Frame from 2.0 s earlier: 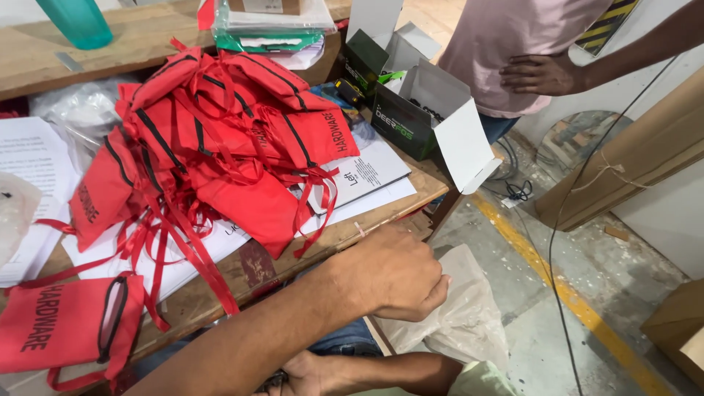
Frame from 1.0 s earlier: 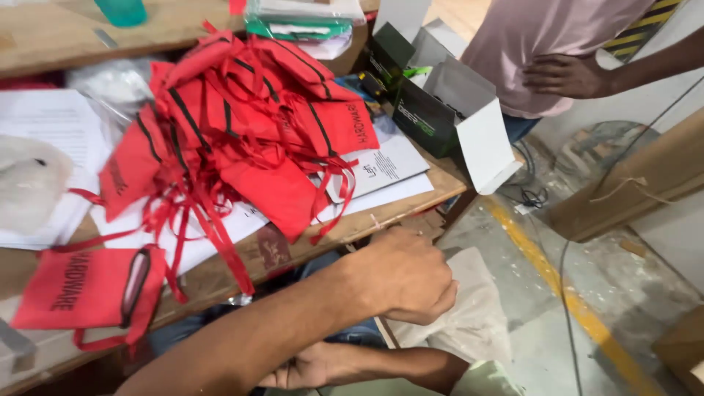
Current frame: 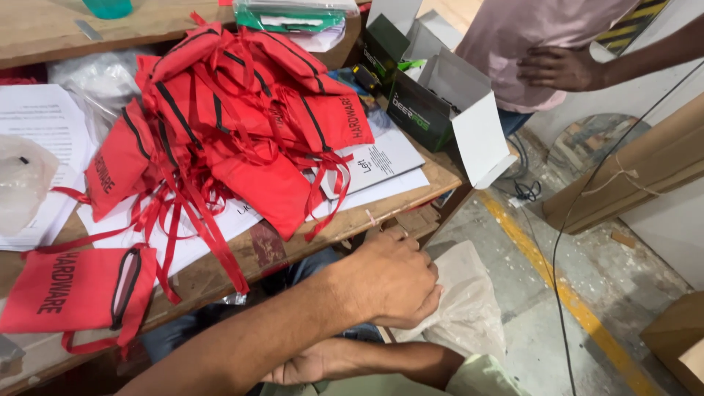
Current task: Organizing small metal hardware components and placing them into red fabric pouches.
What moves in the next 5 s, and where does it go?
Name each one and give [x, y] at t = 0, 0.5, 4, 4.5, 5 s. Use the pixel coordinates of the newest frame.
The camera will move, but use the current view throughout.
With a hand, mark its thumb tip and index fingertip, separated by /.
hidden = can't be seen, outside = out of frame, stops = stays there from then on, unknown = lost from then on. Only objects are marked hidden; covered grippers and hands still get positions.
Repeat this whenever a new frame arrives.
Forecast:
left hand: [437, 293]/[411, 283] [430, 301]/[408, 287] [313, 290]/[314, 246] [90, 349]/[71, 335] [83, 360]/[51, 358]

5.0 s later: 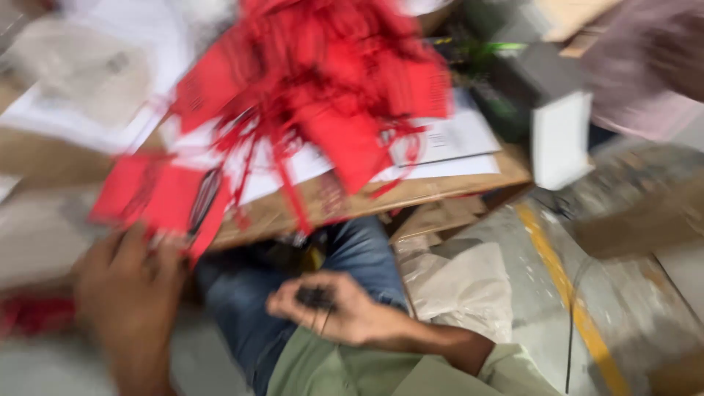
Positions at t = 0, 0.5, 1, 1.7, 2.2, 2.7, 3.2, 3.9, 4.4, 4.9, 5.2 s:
red HARDWARE zip pouch: [160, 198] [156, 217] [170, 206] [165, 203] [166, 206] [168, 205] [164, 205] [161, 206] [155, 206] [152, 208] [155, 201]
handful of small black screws: [315, 297] [286, 223] [262, 204] [255, 195] [242, 192] [226, 189] [225, 190] [221, 190] [218, 187] [212, 192] [214, 196]
left hand: [170, 242]/[145, 233] [194, 234]/[173, 222] [209, 209]/[203, 208] [224, 203]/[221, 198] [224, 211]/[215, 203] [231, 210]/[233, 194] [227, 211]/[233, 197] [225, 214]/[232, 193] [225, 210]/[228, 198] [222, 216]/[223, 198] [208, 216]/[215, 195]
right hand: [303, 281]/[289, 292] [278, 203]/[252, 209] [261, 185]/[234, 192] [246, 175]/[232, 182] [234, 171]/[223, 180] [224, 165]/[216, 173] [220, 163]/[214, 172] [222, 161]/[213, 178] [218, 159]/[213, 176] [211, 166]/[208, 183] [210, 166]/[206, 178]

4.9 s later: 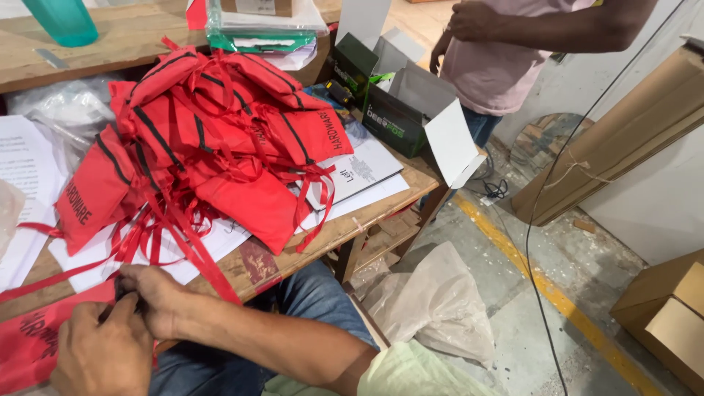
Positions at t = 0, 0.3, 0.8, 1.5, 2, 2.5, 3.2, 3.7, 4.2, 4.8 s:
red HARDWARE zip pouch: [46, 335] [53, 326] [63, 315] [70, 327] [51, 319] [66, 328] [65, 334] [89, 322] [87, 336] [86, 343]
left hand: [134, 317]/[132, 298] [121, 322]/[124, 297] [116, 321]/[114, 300] [114, 322]/[117, 307] [116, 310]/[110, 294] [109, 314]/[108, 300] [65, 329]/[55, 309] [66, 332]/[63, 315] [93, 337]/[85, 324] outside
right hand: [120, 269]/[119, 287] [118, 269]/[116, 283] [107, 271]/[102, 286] [89, 302]/[87, 312] [99, 273]/[102, 291] [101, 254]/[72, 299] [99, 256]/[92, 300] [144, 301]/[140, 270] [156, 306]/[146, 292] [174, 303]/[168, 290]

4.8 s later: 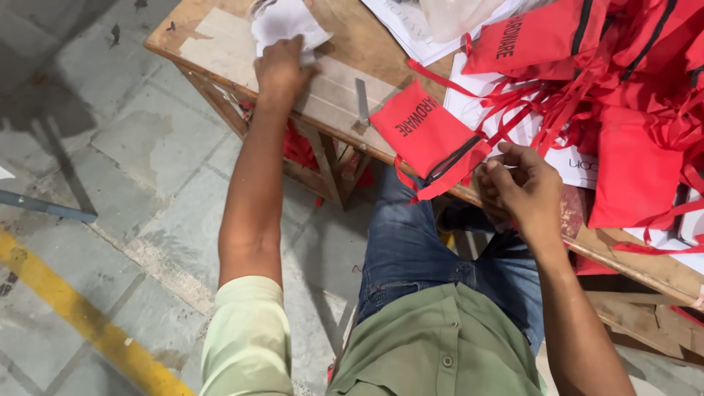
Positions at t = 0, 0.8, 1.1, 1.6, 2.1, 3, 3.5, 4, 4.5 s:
clear plastic packet of white papers: [288, 27] [500, 214] [506, 240] [521, 243] [507, 232] [536, 287] [513, 317] [537, 316] [514, 330]
left hand: [315, 69]/[303, 37] [478, 225]/[481, 203] [473, 246]/[500, 211] [535, 284]/[519, 225] [475, 256]/[476, 238] [497, 297]/[504, 252] [453, 303]/[489, 274] [471, 306]/[515, 283] [502, 324]/[499, 308]
right hand: [493, 163]/[495, 148] [496, 233]/[486, 209] [500, 251]/[501, 221] [543, 232]/[540, 214] [512, 266]/[570, 227] [505, 296]/[526, 261] [488, 335]/[510, 263] [509, 320]/[537, 295] [490, 329]/[486, 306]

